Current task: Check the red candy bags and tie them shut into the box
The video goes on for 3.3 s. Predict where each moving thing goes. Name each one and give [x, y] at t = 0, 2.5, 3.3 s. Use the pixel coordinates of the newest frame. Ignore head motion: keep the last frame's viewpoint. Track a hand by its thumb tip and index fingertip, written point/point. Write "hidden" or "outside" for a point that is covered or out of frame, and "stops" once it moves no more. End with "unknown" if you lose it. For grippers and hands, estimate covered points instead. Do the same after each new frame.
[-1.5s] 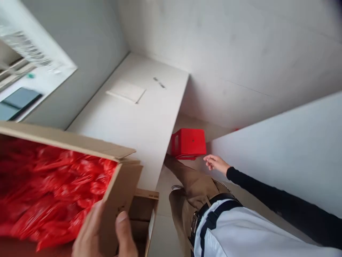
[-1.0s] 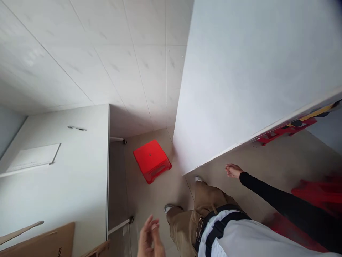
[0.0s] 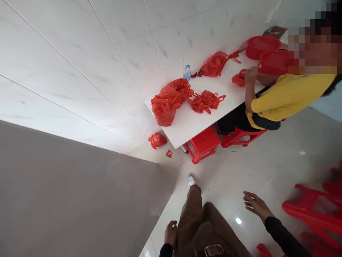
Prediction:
left hand: [180, 220]/[178, 219] outside unknown
right hand: [242, 195]/[243, 194] outside unknown

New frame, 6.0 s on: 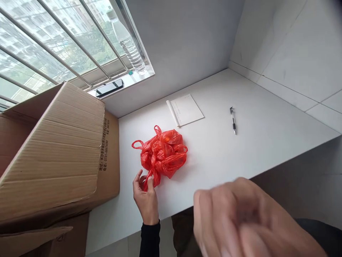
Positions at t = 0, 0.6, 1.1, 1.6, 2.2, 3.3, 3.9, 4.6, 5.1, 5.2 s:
red plastic candy bag: [172, 150] [173, 149] [182, 154] [184, 152] [187, 153] [176, 172] [168, 177] [165, 168] [172, 170] [173, 170]
bunch of knotted red candy bags: [155, 158] [151, 159] [140, 155] stops
left hand: [151, 175]/[141, 170] [165, 171]/[163, 157] [162, 166]/[166, 156] [166, 151]/[169, 151] [160, 152]/[162, 151] [148, 158]/[157, 162] [161, 162]/[169, 170] [156, 155]/[164, 151] [163, 169]/[168, 155] [161, 168]/[167, 152]

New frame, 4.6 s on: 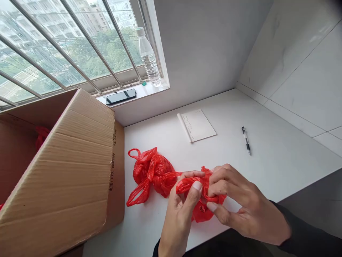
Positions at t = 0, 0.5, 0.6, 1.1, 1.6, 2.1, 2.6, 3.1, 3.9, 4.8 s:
red plastic candy bag: [204, 198] [209, 199] [210, 199] [212, 198] [209, 199] [202, 198] [204, 201] [204, 195] [211, 201] [212, 203]
left hand: [198, 183]/[200, 176] [199, 197]/[208, 182] [194, 195]/[206, 178] [197, 191]/[206, 180] [193, 203]/[192, 180] [184, 225]/[184, 206] [177, 211]/[192, 232] [185, 208]/[186, 197] unknown
right hand: [212, 206]/[213, 204] [210, 170]/[198, 175] [208, 176]/[195, 175] [208, 181]/[196, 176] [209, 176]/[208, 178] [225, 162]/[221, 155] [218, 158]/[214, 157] [218, 161]/[208, 163] [218, 160]/[215, 176] [218, 164]/[213, 180]

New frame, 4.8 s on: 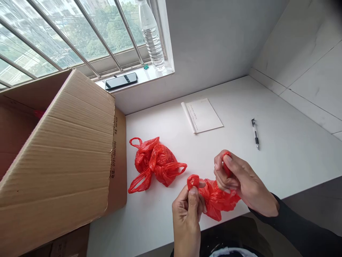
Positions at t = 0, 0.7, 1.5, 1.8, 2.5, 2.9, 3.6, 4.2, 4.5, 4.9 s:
red plastic candy bag: [215, 198] [211, 198] [209, 195] [205, 192] [205, 194] [206, 191] [199, 195] [205, 201] [206, 201] [210, 200]
left hand: [195, 186]/[204, 197] [211, 194]/[213, 181] [200, 195]/[200, 176] [188, 194]/[186, 183] [194, 203]/[191, 195] [177, 202]/[179, 194] [211, 193]/[208, 177] [193, 181]/[210, 174] [195, 185]/[209, 178] [209, 193]/[217, 201]
right hand: [225, 158]/[219, 175] [217, 185]/[210, 181] [210, 192]/[201, 173] [221, 179]/[213, 166] [220, 178]/[224, 181] [232, 162]/[225, 163] [207, 198]/[201, 199] [233, 199]/[238, 206] [234, 199]/[253, 214] [246, 204]/[244, 202]

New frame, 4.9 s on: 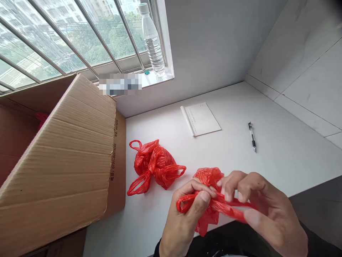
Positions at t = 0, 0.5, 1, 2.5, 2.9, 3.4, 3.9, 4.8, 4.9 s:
red plastic candy bag: [208, 199] [215, 207] [217, 209] [206, 196] [207, 188] [195, 196] [205, 192] [215, 197] [213, 202]
left hand: [208, 192]/[215, 200] [215, 205]/[223, 204] [202, 192]/[208, 190] [186, 199]/[185, 191] [177, 201]/[173, 197] [187, 202]/[183, 192] [188, 197]/[182, 192] [202, 202]/[186, 176] [219, 216]/[194, 177]
right hand: [243, 203]/[241, 200] [213, 185]/[207, 189] [212, 186]/[202, 189] [224, 179]/[216, 166] [241, 173]/[231, 170] [219, 188]/[208, 189] [229, 185]/[225, 158] [238, 204]/[234, 201] [237, 209]/[233, 206]

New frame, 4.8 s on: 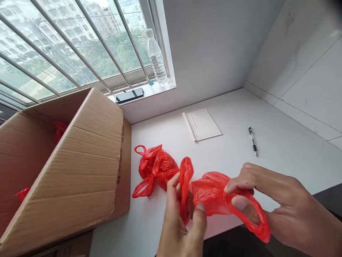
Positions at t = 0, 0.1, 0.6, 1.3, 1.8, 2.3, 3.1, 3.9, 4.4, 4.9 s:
red plastic candy bag: [213, 195] [211, 200] [209, 200] [219, 205] [215, 198] [218, 206] [213, 202] [213, 199] [205, 195] [210, 190]
left hand: [202, 200]/[187, 177] [217, 213]/[194, 178] [232, 222]/[238, 208] [212, 193]/[219, 193] [218, 190]/[218, 202] [204, 203]/[217, 196] [194, 204]/[199, 184] [193, 193]/[195, 197] [194, 192]/[194, 189] [199, 183]/[208, 204]
right hand: [233, 201]/[229, 197] [232, 205]/[227, 201] [233, 212]/[219, 213] [226, 190]/[222, 190] [228, 216]/[226, 216] [214, 184]/[203, 186] [216, 176]/[218, 185] [225, 171]/[219, 171] [223, 180]/[220, 193] [218, 176]/[214, 177]

